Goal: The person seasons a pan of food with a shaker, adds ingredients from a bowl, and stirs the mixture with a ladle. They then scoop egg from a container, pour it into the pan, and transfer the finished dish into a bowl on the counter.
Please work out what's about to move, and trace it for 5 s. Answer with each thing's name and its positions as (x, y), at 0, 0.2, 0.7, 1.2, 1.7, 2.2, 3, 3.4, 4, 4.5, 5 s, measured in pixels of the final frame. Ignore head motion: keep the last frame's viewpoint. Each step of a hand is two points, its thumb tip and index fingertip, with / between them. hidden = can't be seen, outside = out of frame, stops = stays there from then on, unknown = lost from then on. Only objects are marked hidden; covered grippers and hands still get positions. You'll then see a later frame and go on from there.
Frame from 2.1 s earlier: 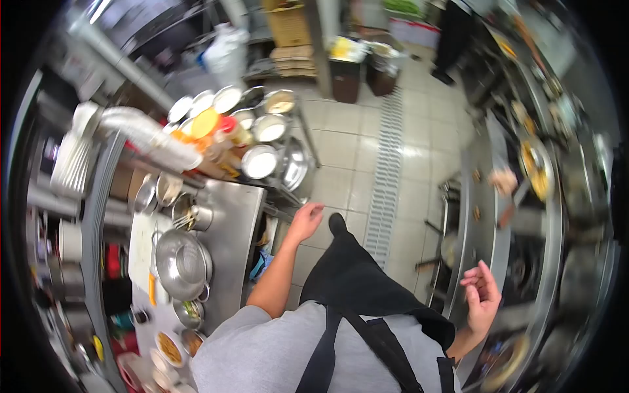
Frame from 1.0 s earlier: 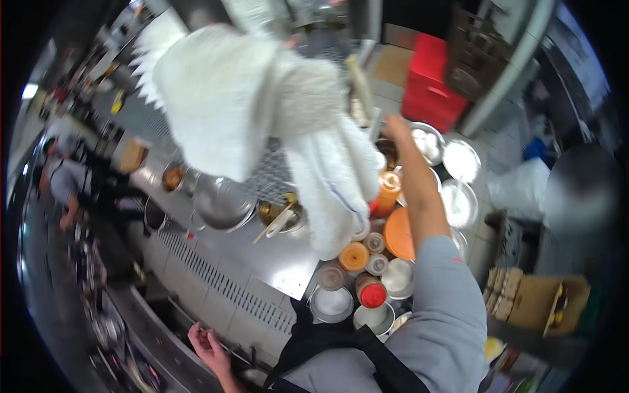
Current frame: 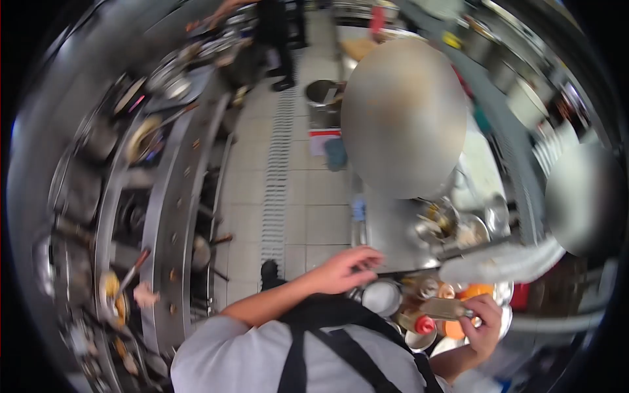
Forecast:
glass spice shaker with metal cap: (447, 309) (314, 226) (142, 182) (116, 138) (124, 126) (127, 128) (114, 145) (163, 109) (385, 177) (415, 190) hidden
small steel ingredient bowl: (406, 131) (406, 131) (406, 131) (406, 131) (406, 131) (406, 131) (406, 131) (406, 131) (406, 131) (395, 133) (204, 90)
long metal ladle with wooden grip: (169, 123) (169, 123) (169, 123) (159, 121) (161, 115) (159, 113) (158, 124) (168, 119) stops
left hand: (371, 276)/(381, 258) (309, 250)/(319, 217) (144, 187)/(142, 182) (120, 143)/(113, 144) (128, 132)/(122, 129) (129, 136)/(123, 133) (113, 149)/(112, 152) (156, 119)/(167, 113) (337, 123)/(340, 125) (381, 130)/(380, 134) (191, 105)/(192, 104)
right hand: (461, 318)/(467, 304) (327, 232)/(325, 214) (152, 147)/(146, 135) (175, 115)/(175, 117) (174, 111)/(174, 113) (172, 110)/(172, 113) (177, 120)/(173, 115) (163, 108)/(166, 94) (375, 176)/(388, 177) (392, 193)/(406, 191) (268, 88)/(270, 82)

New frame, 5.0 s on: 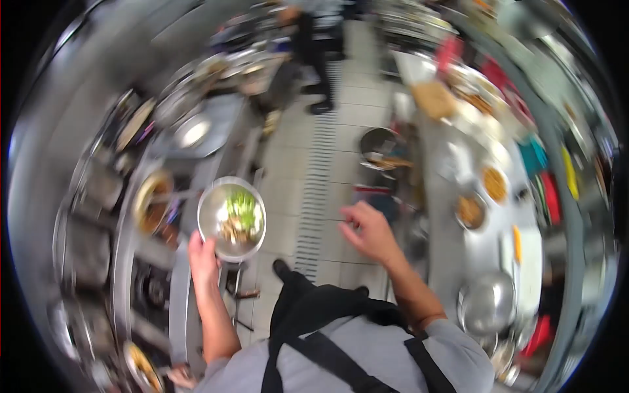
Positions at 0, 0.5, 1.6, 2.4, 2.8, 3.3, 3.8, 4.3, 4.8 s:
small steel ingredient bowl: (232, 218) (100, 211) (125, 196) (144, 282) (143, 276) (142, 272) (143, 277) (143, 284) (130, 260)
long metal ladle with wooden grip: (172, 196) (164, 200) (155, 185) (149, 207) (141, 193) (155, 204) (156, 190) (141, 205) (161, 199)
left hand: (213, 234)/(215, 229) (100, 228)/(98, 228) (125, 206)/(124, 208) (151, 299)/(151, 301) (149, 293)/(149, 295) (148, 289)/(147, 291) (148, 293)/(148, 295) (149, 299)/(148, 302) (133, 278)/(132, 277)
right hand: (343, 227)/(344, 213) (194, 208)/(192, 197) (189, 179)/(183, 170) (163, 202)/(160, 211) (159, 200)/(161, 202) (184, 208)/(182, 200) (178, 197)/(175, 187) (153, 198)/(152, 207) (192, 201)/(182, 191)

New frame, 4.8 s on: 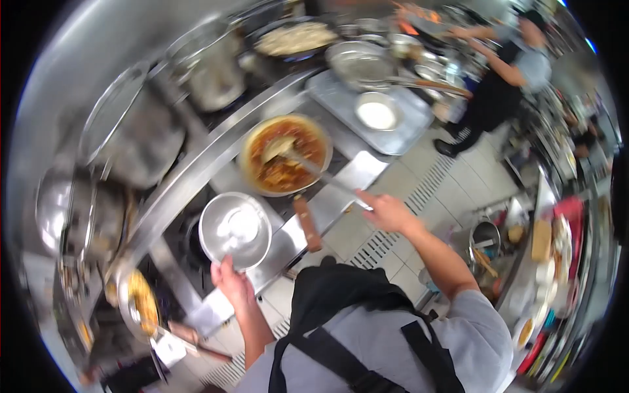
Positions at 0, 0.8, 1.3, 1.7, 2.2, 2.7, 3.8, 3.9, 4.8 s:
small steel ingredient bowl: (235, 231) (523, 347) outside outside outside outside hidden hidden hidden
long metal ladle with wooden grip: (319, 174) hidden hidden (347, 187) (347, 187) (347, 187) hidden hidden (343, 185)
left hand: (226, 256)/(222, 251) (475, 313)/(476, 312) (483, 319)/(482, 317) (475, 316)/(474, 315) (430, 277)/(431, 272) (465, 221)/(463, 219) (507, 133)/(505, 134) (509, 134)/(506, 132) (418, 282)/(419, 281)
right hand: (366, 212)/(358, 190) (517, 367)/(516, 365) outside outside (516, 317)/(515, 310) (531, 243)/(529, 238) (538, 146)/(536, 146) (531, 139)/(528, 139) (390, 222)/(378, 219)

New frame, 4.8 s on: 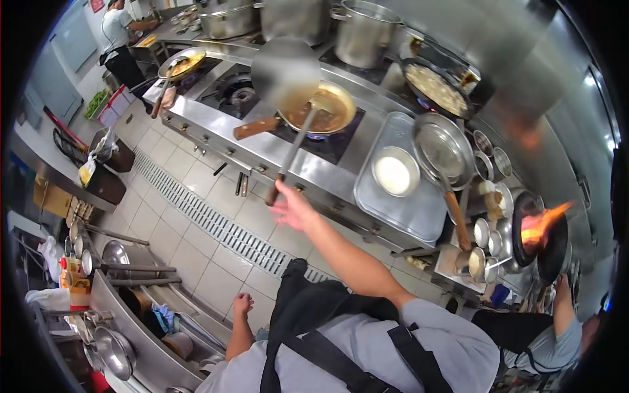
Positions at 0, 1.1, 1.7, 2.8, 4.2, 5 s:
long metal ladle with wooden grip: (298, 142) (337, 161) (413, 380) hidden outside hidden
left hand: (248, 294)/(249, 296) (246, 248)/(247, 248) (327, 271)/(325, 268) (437, 338)/(434, 340) unknown
right hand: (274, 191)/(281, 192) (343, 211)/(336, 209) outside outside outside outside

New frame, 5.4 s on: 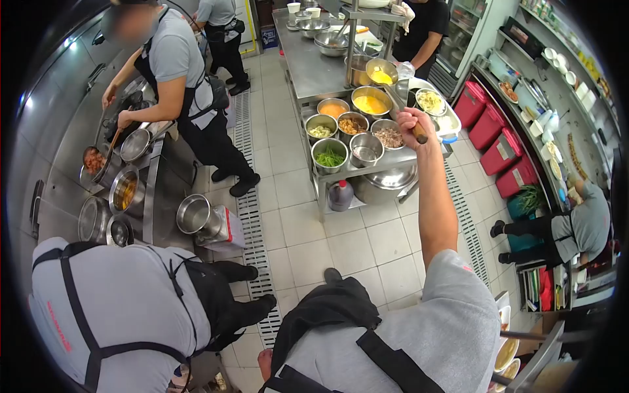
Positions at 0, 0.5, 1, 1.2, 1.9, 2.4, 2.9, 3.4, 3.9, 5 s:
long metal ladle with wooden grip: (397, 99) (393, 280) outside outside outside hidden hidden hidden hidden hidden
right hand: (405, 108)/(409, 114) (400, 290)/(401, 298) outside outside outside unknown

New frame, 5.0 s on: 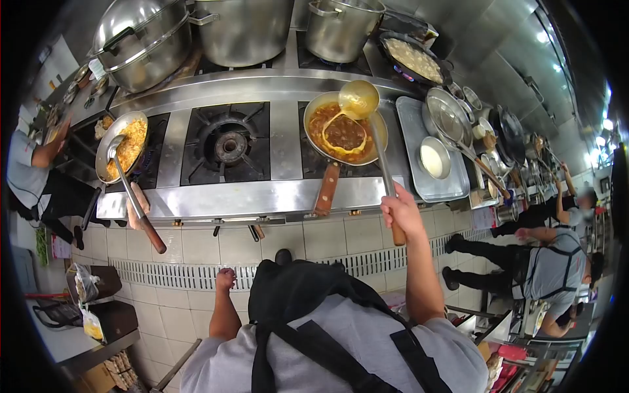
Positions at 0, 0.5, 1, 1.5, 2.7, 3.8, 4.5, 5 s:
left hand: (232, 270)/(233, 270) (239, 292)/(240, 293) (230, 281)/(232, 280) (231, 291)/(234, 292) stops
right hand: (387, 202)/(384, 187) (397, 209)/(402, 187) (395, 200)/(403, 180) (387, 199)/(395, 178) (389, 201)/(398, 179) stops

